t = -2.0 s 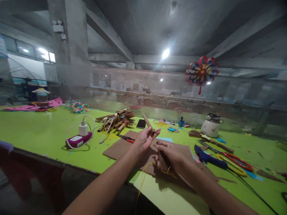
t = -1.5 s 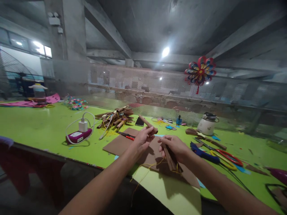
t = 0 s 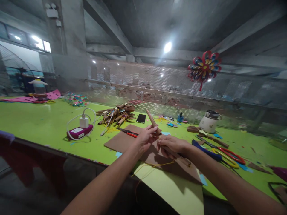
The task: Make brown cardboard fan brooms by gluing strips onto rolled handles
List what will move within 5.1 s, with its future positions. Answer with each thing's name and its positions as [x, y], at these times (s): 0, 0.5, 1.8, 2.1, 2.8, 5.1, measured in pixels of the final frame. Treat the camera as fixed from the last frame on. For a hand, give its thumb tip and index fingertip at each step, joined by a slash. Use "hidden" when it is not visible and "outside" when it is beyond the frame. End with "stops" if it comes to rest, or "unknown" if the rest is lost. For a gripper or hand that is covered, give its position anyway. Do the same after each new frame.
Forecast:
rolled brown cardboard tube: [152, 121] [153, 120] [154, 129] [155, 130] [158, 135] [159, 136]
cardboard strip bundle with yellow string: [178, 156] [177, 157] [173, 162] [172, 160] [175, 155] hidden
left hand: [159, 128]/[158, 127] [157, 128]/[158, 126] [159, 136]/[158, 135] unknown
right hand: [158, 144]/[159, 150] [158, 144]/[158, 151] [158, 146]/[159, 147] [159, 144]/[161, 148] [168, 134]/[165, 136] [185, 117]/[184, 120]

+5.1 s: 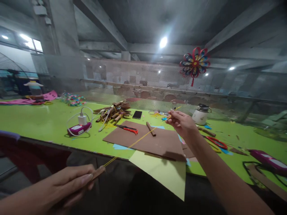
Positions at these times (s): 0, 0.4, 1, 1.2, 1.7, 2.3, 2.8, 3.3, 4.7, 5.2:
rolled brown cardboard tube: [151, 129] [151, 129] [151, 129] [151, 129] [151, 129] [152, 132] [155, 127] [166, 126] [172, 140] [171, 139]
cardboard strip bundle with yellow string: hidden [133, 172] [161, 170] [155, 172] [135, 156] hidden hidden [164, 115] [165, 126] [163, 125]
right hand: [170, 110]/[170, 113] [174, 116]/[178, 117] [161, 133]/[157, 148] [171, 133]/[177, 139] [169, 132]/[169, 136] [168, 120]/[169, 121] [172, 113]/[172, 116] [187, 80]/[186, 86] [192, 89]/[191, 95] [186, 97]/[186, 102]

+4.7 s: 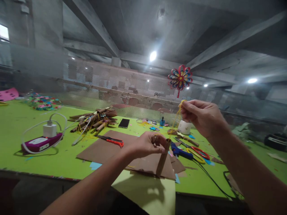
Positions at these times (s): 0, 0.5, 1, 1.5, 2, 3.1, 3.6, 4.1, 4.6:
cardboard strip bundle with yellow string: [156, 141] [155, 140] [151, 139] [144, 147] [144, 145] [144, 153] [145, 152] [144, 151] [143, 148]
left hand: [167, 152]/[168, 148] [167, 152]/[167, 147] [163, 150]/[163, 144] [161, 147]/[161, 142] [160, 141]/[160, 138] [164, 145]/[164, 143] [165, 148]/[166, 144] [163, 147]/[163, 143] [161, 143]/[162, 141]
right hand: [184, 104]/[183, 109] [178, 111]/[178, 116] [166, 126]/[168, 132] [166, 141]/[159, 133] [165, 143]/[158, 141] [169, 139]/[161, 128] [162, 130]/[160, 134] [159, 132]/[162, 136] [161, 131]/[157, 124]

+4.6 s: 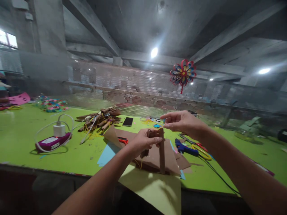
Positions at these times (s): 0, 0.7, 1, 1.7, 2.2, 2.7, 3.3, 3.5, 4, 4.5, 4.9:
rolled brown cardboard tube: [162, 151] [162, 152] [162, 153] [152, 129] [151, 133] [149, 131] [151, 141] [152, 142] [152, 142] [161, 150] [166, 154]
cardboard strip bundle with yellow string: [147, 145] [146, 147] [145, 148] [137, 132] [133, 135] [130, 137] [130, 144] [127, 144] [121, 148] [124, 155] [131, 152]
left hand: [164, 140]/[165, 137] [164, 142]/[165, 136] [163, 140]/[165, 137] [148, 121]/[149, 118] [143, 123]/[141, 122] [141, 125]/[139, 124] [148, 134]/[147, 133] [145, 132]/[145, 130] [141, 146]/[142, 145] [139, 160]/[142, 156] [142, 155]/[143, 160]
right hand: [164, 128]/[159, 121] [161, 129]/[162, 130] [161, 130]/[161, 129] [161, 152]/[156, 149] [170, 150]/[169, 158] [184, 144]/[180, 148] [162, 152]/[154, 142] [159, 152]/[155, 153] [166, 150]/[160, 152] [179, 157]/[169, 155] [183, 160]/[175, 160]

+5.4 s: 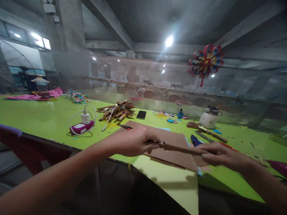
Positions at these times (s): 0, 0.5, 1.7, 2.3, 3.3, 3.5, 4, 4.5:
rolled brown cardboard tube: [183, 149] [182, 152] [176, 152] [174, 150] [168, 148] stops
cardboard strip bundle with yellow string: [150, 143] [149, 147] [153, 155] [153, 151] [138, 154] [138, 154] [129, 157] [129, 153]
left hand: [159, 149]/[160, 152] [158, 151]/[161, 152] [154, 159]/[154, 162] [154, 153]/[153, 154] [158, 153]/[157, 157] [160, 153]/[152, 159] [154, 150]/[152, 157] [153, 152]/[146, 157]
right hand: [203, 158]/[193, 157] [202, 159]/[192, 161] [193, 149]/[186, 150] [189, 145]/[193, 154] [183, 142]/[188, 151] [183, 142]/[185, 150] [196, 145]/[200, 150] [194, 147]/[199, 152]

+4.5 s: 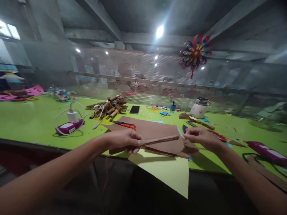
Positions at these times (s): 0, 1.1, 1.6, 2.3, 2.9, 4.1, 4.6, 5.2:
rolled brown cardboard tube: [159, 140] [165, 132] [162, 142] [161, 122] [141, 137] [140, 135] [140, 137] [141, 138]
cardboard strip bundle with yellow string: [121, 149] [144, 116] [147, 114] [145, 94] [148, 111] [149, 111] [151, 111] [152, 110]
blue hot glue gun: [186, 129] hidden hidden [190, 126] [167, 115] [172, 115] [172, 117] [172, 118]
left hand: [146, 145]/[139, 151] [159, 132]/[160, 131] [154, 123]/[154, 124] [154, 103]/[155, 104] [146, 118]/[149, 119] [146, 118]/[148, 120] [149, 118]/[150, 120] [150, 118]/[150, 120]
right hand: [185, 136]/[189, 141] [161, 135]/[161, 140] [169, 130]/[170, 138] [192, 131]/[189, 126] [169, 117]/[165, 123] [176, 117]/[169, 124] [176, 118]/[170, 126] [178, 118]/[172, 128]

